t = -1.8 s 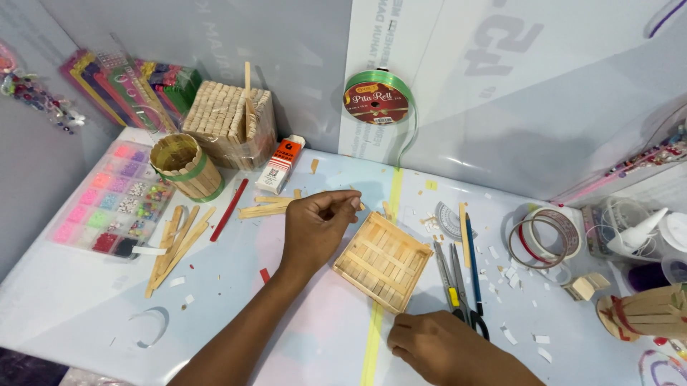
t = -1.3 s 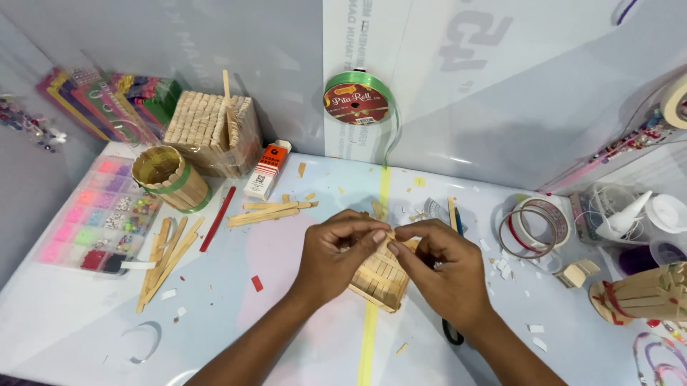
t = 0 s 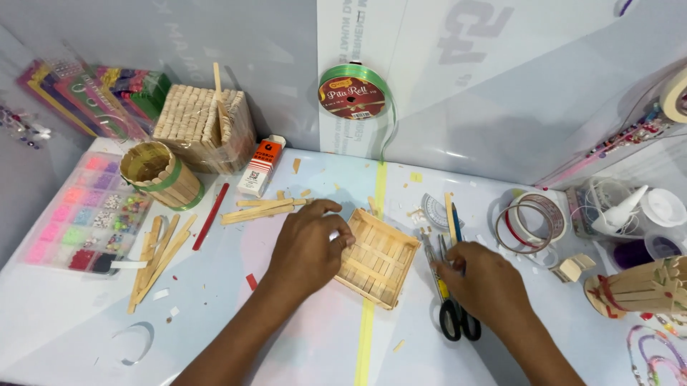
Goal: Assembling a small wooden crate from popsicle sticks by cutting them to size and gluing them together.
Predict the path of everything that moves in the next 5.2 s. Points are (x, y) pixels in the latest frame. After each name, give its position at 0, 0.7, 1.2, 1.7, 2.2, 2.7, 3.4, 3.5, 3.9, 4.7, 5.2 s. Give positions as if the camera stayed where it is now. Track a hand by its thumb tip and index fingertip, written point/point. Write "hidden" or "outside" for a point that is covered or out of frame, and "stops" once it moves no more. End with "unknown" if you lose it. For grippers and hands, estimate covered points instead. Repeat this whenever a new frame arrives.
small popsicle-stick crate: (376, 258) (376, 258) (375, 259) (366, 262) (364, 264) (364, 263) (351, 248) stops
left hand: (344, 239)/(344, 242) (350, 244)/(345, 248) (353, 232)/(351, 237) (352, 218)/(351, 226) (353, 217)/(350, 228) (352, 216)/(352, 224) (410, 270)/(408, 271) (416, 274)/(410, 270) (405, 271)/(404, 281) (410, 267)/(409, 279) (408, 273)/(412, 284)
right hand: (437, 268)/(451, 270) (448, 265)/(454, 261) (414, 263)/(413, 239) (405, 279)/(400, 257) (402, 283)/(395, 260) (406, 282)/(401, 259) (413, 281)/(413, 278) (415, 281)/(417, 281) (412, 287)/(417, 293) (421, 286)/(424, 280) (424, 288)/(427, 284)

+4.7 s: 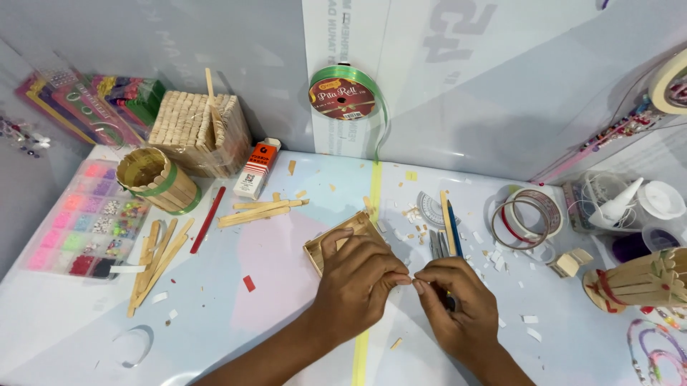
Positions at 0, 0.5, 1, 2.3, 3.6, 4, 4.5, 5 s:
grey and yellow utility knife: (437, 247) (437, 247) (437, 247) (437, 247) (437, 247) (438, 261) (420, 257) (409, 307)
tiny wooden stick piece with white tape: (412, 280) (413, 281) (413, 284) (366, 221) (370, 226) (368, 231) (384, 254) (407, 287)
black-handled scissors: (457, 247) (457, 247) (457, 247) (467, 297) (475, 264) (477, 272) stops
left hand: (403, 264)/(402, 276) (401, 270)/(405, 282) (412, 283)/(399, 281) (362, 230)/(367, 230) (365, 235)/(371, 234) (360, 228)/(362, 248) (378, 255)/(380, 264) (403, 280)/(391, 294)
right hand: (416, 283)/(419, 277) (419, 285)/(422, 282) (422, 283)/(422, 279) (440, 271)/(454, 259) (462, 250)/(472, 239) (438, 268)/(446, 268) (440, 261)/(431, 264) (406, 295)/(407, 288)

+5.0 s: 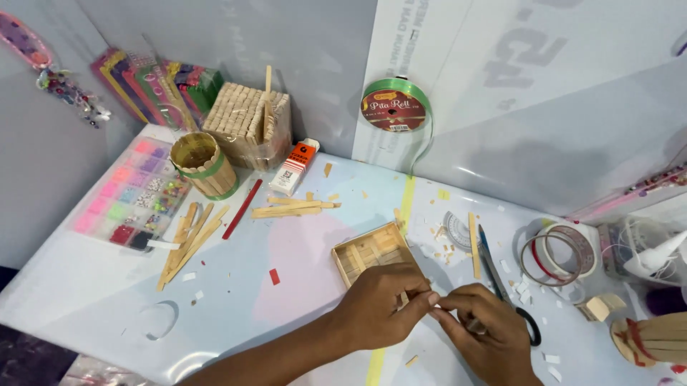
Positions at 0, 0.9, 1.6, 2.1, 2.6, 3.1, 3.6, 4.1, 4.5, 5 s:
grey and yellow utility knife: (468, 323) (420, 254) (434, 269) (428, 264) (464, 274) (476, 279) (476, 281) (471, 283) hidden hidden
tiny wooden stick piece with white tape: (436, 305) (385, 229) (391, 238) (398, 247) (413, 246) (408, 252) stops
left hand: (434, 297)/(420, 309) (380, 222)/(388, 231) (384, 231)/(391, 238) (392, 241)/(400, 237) (407, 251)/(412, 241) (402, 253)/(407, 248) (402, 254)/(406, 253) (402, 255)/(405, 252) (400, 255)/(404, 252) (400, 256)/(412, 251)
right hand: (433, 313)/(435, 305) (419, 258)/(391, 255) (411, 261)/(400, 239) (403, 260)/(401, 244) (419, 249)/(419, 244) (417, 260)/(410, 236) (417, 261)/(407, 239) (415, 260)/(405, 241) (414, 260)/(403, 241) (411, 262)/(409, 239)

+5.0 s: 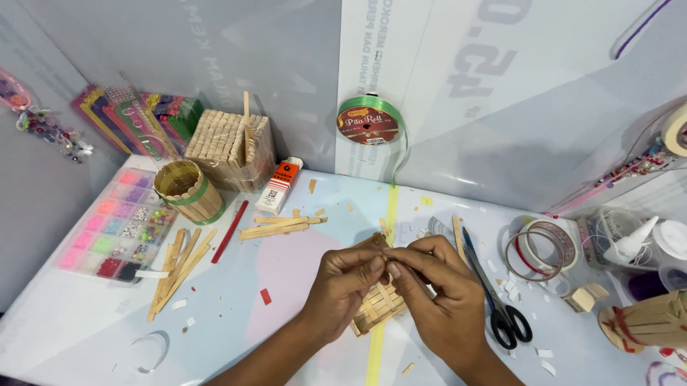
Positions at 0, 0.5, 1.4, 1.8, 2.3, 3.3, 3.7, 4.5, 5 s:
right hand: (392, 268)/(388, 246) (391, 270)/(380, 251) (389, 268)/(379, 249) (389, 269)/(379, 251) (389, 268)/(379, 249) (388, 271)/(378, 252) (388, 271)/(378, 251) (388, 270)/(380, 251) (391, 276)/(378, 257)

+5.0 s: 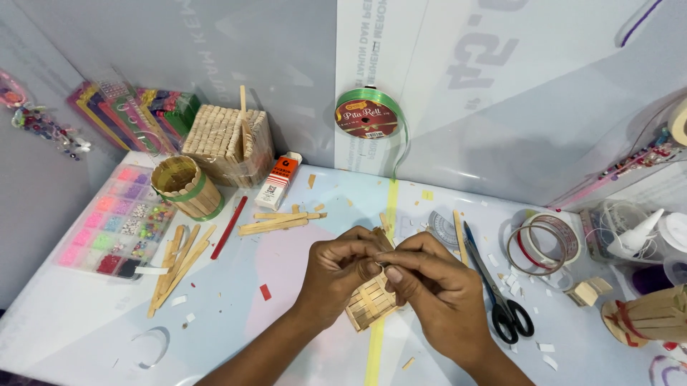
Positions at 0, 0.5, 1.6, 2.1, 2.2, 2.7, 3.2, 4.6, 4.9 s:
left hand: (382, 265)/(384, 260) (384, 266)/(386, 261) (384, 259)/(383, 258) (384, 259)/(384, 259) (384, 260)/(383, 258) (387, 263)/(387, 261) (387, 262)/(386, 263) (388, 264)/(383, 243) (390, 264)/(384, 240)
right hand: (390, 272)/(376, 253) (388, 272)/(379, 249) (396, 275)/(380, 260) (397, 273)/(381, 259) (398, 274)/(382, 260) (401, 275)/(381, 262) (399, 273)/(382, 260) (397, 258)/(389, 240) (397, 259)/(389, 239)

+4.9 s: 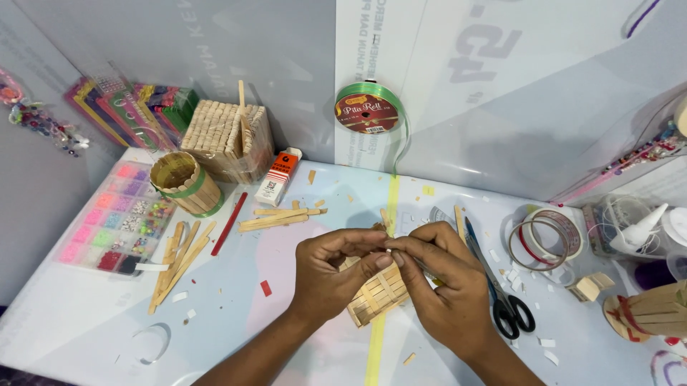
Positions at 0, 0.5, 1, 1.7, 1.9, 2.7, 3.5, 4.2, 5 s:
grey and yellow utility knife: (429, 274) (431, 274) (432, 273) (447, 272) (447, 272) (451, 262) (452, 309) stops
tiny wooden stick piece with white tape: (389, 251) (387, 252) (389, 254) (401, 265) (399, 261) (398, 252) (397, 258) (397, 273) (424, 281)
left hand: (390, 261)/(383, 237) (390, 261)/(385, 235) (391, 263)/(386, 235) (401, 269)/(394, 247) (401, 268)/(394, 245) (398, 275)/(393, 230) (388, 282)/(385, 226) (397, 288)/(399, 226) (413, 283)/(403, 255)
right hand: (397, 255)/(388, 236) (397, 256)/(387, 236) (398, 256)/(386, 242) (410, 270)/(401, 264) (407, 269)/(399, 263) (418, 252)/(416, 250) (442, 322)/(437, 305) (410, 286)/(399, 277) (426, 288)/(426, 274)

